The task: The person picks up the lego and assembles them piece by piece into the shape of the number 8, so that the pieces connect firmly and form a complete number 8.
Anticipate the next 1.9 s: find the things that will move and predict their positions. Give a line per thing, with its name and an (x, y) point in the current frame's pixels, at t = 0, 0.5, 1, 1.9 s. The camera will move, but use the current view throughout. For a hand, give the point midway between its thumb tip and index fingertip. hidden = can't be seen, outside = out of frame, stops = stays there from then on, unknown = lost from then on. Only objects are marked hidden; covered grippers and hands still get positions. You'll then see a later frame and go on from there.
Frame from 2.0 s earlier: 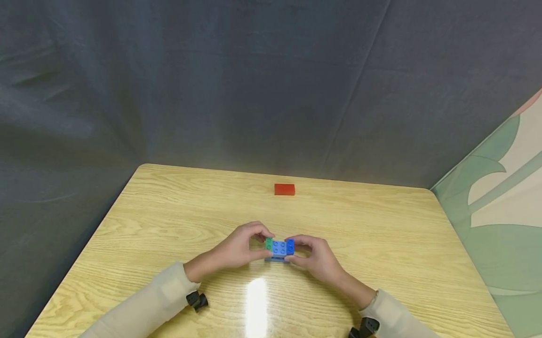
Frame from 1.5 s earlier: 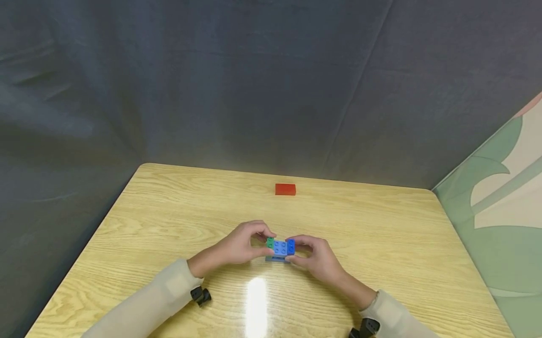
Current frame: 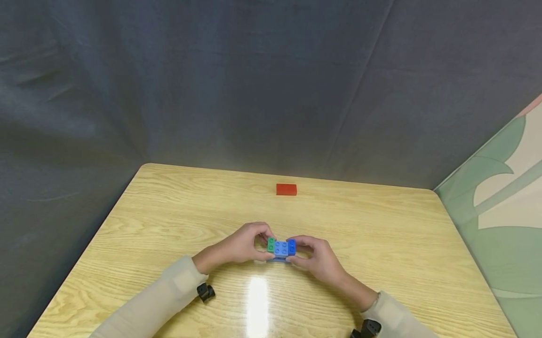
left hand: (280, 250) (280, 243) (280, 205) (286, 183)

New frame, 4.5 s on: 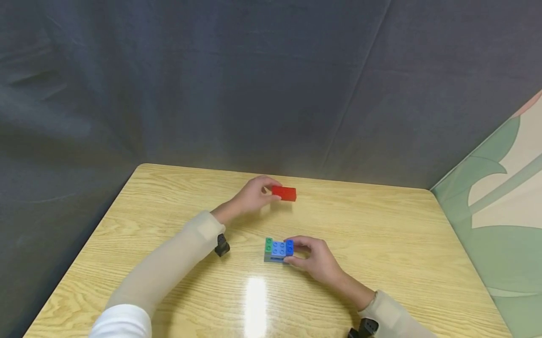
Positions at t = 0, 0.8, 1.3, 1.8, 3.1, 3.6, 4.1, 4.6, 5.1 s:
long red lego brick: (284, 193) (286, 208) (283, 225) (280, 239) (281, 243) stops
left hand: (287, 192) (289, 208) (285, 227) (282, 241) (283, 243) (284, 245) (284, 244) (283, 244) (276, 242)

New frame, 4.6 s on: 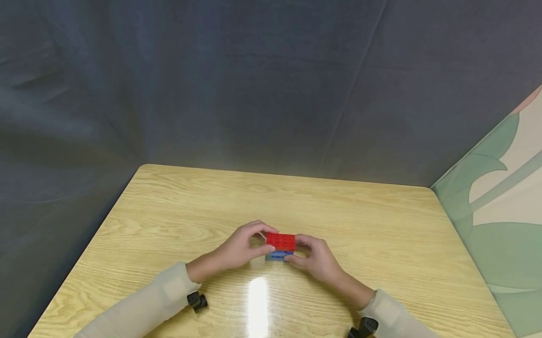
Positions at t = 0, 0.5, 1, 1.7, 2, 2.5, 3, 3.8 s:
small green lego brick: hidden hidden hidden hidden (269, 241) (271, 227) (271, 222) hidden
long red lego brick: (280, 242) (280, 242) (280, 242) (280, 239) (281, 231) (280, 218) stops
mostly blue lego assembly: (279, 255) (279, 255) (279, 255) (278, 254) (279, 249) (279, 241) stops
left hand: (283, 242) (276, 240) (276, 244) (278, 242) (279, 234) (278, 217) (280, 213) (280, 217)
right hand: (290, 251) (292, 246) (296, 247) (295, 243) (295, 234) (295, 220) stops

